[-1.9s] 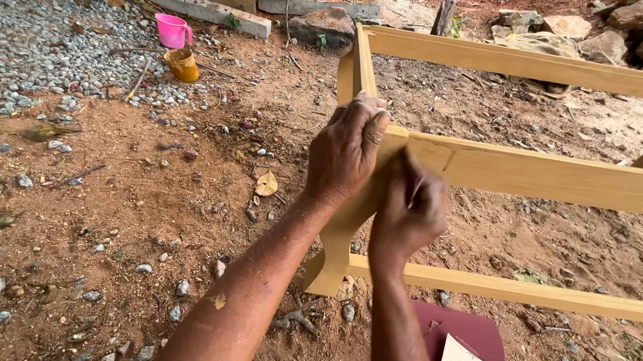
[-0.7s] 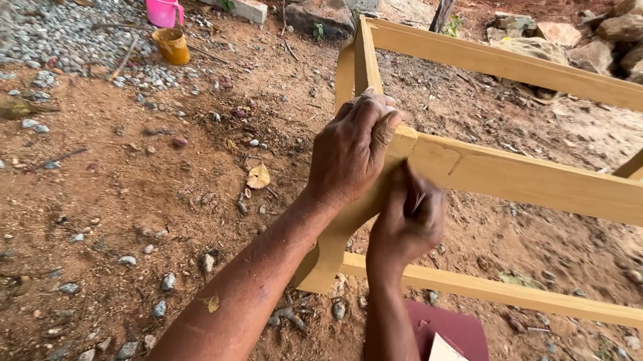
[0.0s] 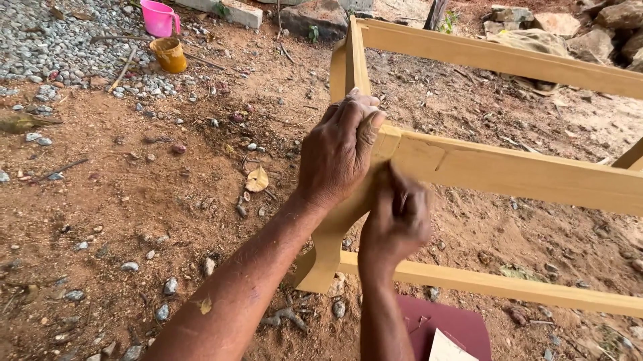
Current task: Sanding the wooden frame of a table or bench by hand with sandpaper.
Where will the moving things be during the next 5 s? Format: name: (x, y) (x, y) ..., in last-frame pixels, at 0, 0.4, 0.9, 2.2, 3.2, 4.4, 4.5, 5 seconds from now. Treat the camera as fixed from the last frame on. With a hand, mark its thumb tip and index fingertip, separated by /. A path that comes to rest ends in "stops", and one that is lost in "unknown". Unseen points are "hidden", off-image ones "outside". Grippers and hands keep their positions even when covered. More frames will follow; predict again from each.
small folded piece of maroon sandpaper: (399, 193) (409, 180) (403, 196) (420, 201) (427, 135) (401, 168) (399, 177) (408, 159)
right hand: (387, 173)/(394, 171) (399, 167)/(397, 163) (390, 179)/(392, 175) (407, 199)/(432, 186) (414, 114)/(424, 127) (407, 156)/(415, 167) (402, 164)/(406, 173) (404, 146)/(413, 159)

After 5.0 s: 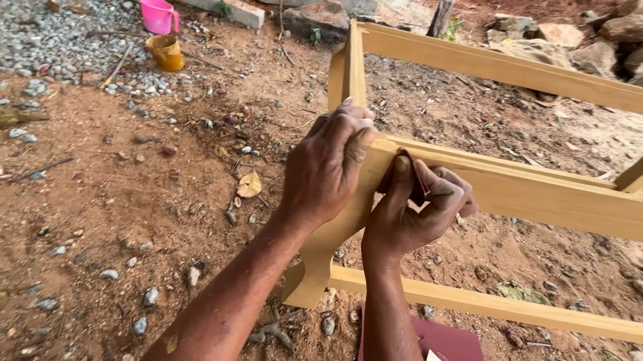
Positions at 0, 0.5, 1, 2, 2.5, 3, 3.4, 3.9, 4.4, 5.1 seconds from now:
small folded piece of maroon sandpaper: (410, 178) (417, 175) (482, 190) (422, 175) (499, 197) (407, 195) (390, 193) (424, 190) (441, 193) (457, 170)
left hand: (364, 134)/(361, 131) (371, 129)/(373, 123) (368, 129)/(368, 123) (366, 126)/(365, 122) (362, 125)/(362, 121) (362, 127)/(363, 124) (362, 126)/(365, 121) (359, 127)/(358, 122) (359, 128)/(358, 120) (357, 138)/(346, 140)
right hand: (406, 162)/(414, 178) (417, 161)/(418, 177) (497, 176)/(492, 182) (425, 160)/(430, 180) (501, 189)/(501, 209) (458, 211)/(434, 195) (441, 203)/(439, 196) (422, 178)/(427, 188) (428, 177)/(445, 196) (437, 171)/(464, 177)

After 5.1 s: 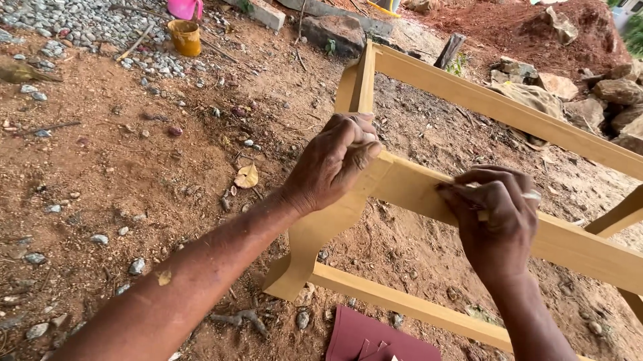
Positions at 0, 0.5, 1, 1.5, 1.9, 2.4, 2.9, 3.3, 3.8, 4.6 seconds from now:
small folded piece of maroon sandpaper: (457, 189) (430, 179) (421, 173) (483, 199) (467, 194) (435, 176) (423, 175) (434, 181) (469, 198) (427, 209)
right hand: (439, 187)/(463, 195) (421, 174)/(428, 172) (409, 174)/(416, 175) (453, 197)/(456, 193) (439, 192)/(453, 181) (419, 175)/(430, 172) (409, 177)/(419, 179) (412, 176)/(429, 182) (446, 195)/(465, 200) (431, 194)/(462, 218)

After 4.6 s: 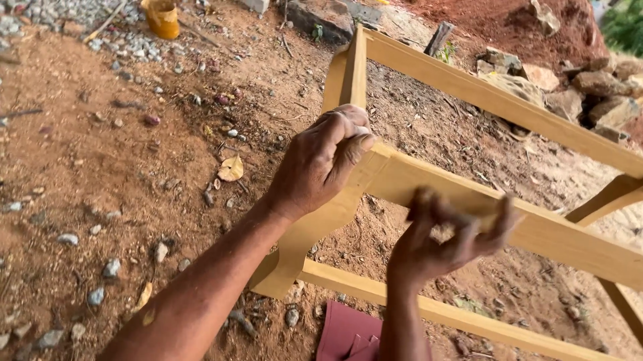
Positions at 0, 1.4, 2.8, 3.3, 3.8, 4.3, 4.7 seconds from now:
small folded piece of maroon sandpaper: (424, 208) (424, 208) (427, 191) (398, 212) (431, 185) (420, 254) (397, 331)
left hand: (368, 141)/(358, 139) (371, 139)/(361, 140) (365, 139)/(355, 136) (363, 142)/(353, 140) (369, 140)/(357, 139) (369, 141)/(361, 138) (417, 210)/(434, 153)
right hand: (428, 191)/(461, 218) (432, 190)/(432, 216) (444, 182)/(435, 191) (420, 201)/(436, 208) (446, 171)/(444, 197) (408, 232)/(415, 247) (386, 323)/(392, 329)

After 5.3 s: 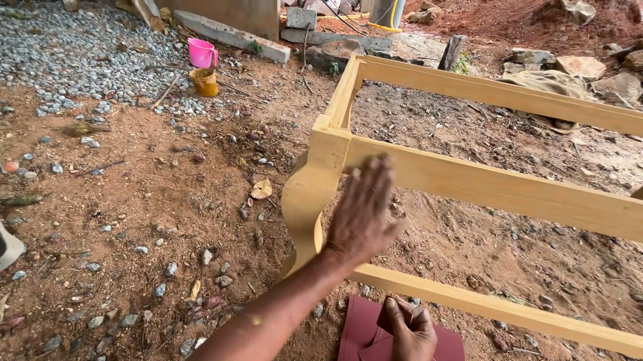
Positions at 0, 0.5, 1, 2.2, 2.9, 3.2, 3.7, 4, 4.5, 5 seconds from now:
small folded piece of maroon sandpaper: (397, 316) (395, 315) (392, 314) (412, 168) (513, 184) (373, 164) (392, 213) (362, 187) (392, 195) (396, 187)
left hand: (408, 221)/(387, 166) (424, 232)/(402, 178) (464, 219)/(455, 161) (337, 101)/(341, 120) (335, 105)/(336, 120) (328, 104)/(335, 119) (332, 106)/(337, 119) (333, 109)/(337, 120) (338, 109)/(336, 120) (340, 114)/(334, 123)
right hand: (393, 302)/(399, 307) (394, 301)/(400, 307) (393, 300)/(398, 305) (401, 169)/(400, 157) (510, 182)/(503, 173) (368, 169)/(358, 154) (388, 207)/(394, 206) (352, 179)/(360, 182) (393, 187)/(395, 196) (390, 182)/(398, 182)

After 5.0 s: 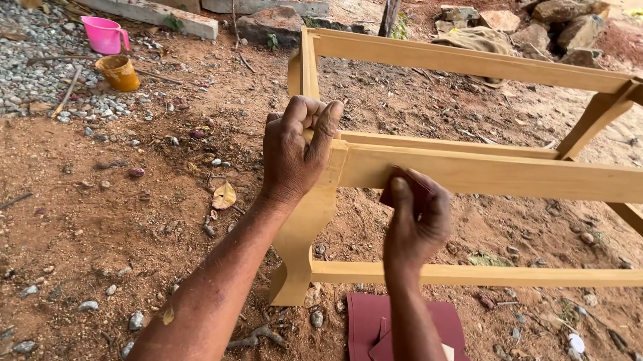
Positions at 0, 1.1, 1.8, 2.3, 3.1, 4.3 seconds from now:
small folded piece of maroon sandpaper: (409, 189) (400, 182) (401, 173) (394, 193) (408, 181) (395, 189)
left hand: (336, 108)/(324, 119) (344, 107)/(331, 117) (344, 110)/(328, 119) (343, 114)/(327, 121) (338, 119)/(321, 125) (331, 123)/(316, 127)
right hand: (402, 183)/(409, 181) (406, 169)/(408, 185) (405, 160)/(406, 175) (398, 183)/(405, 196) (404, 164)/(412, 182) (397, 170)/(404, 185)

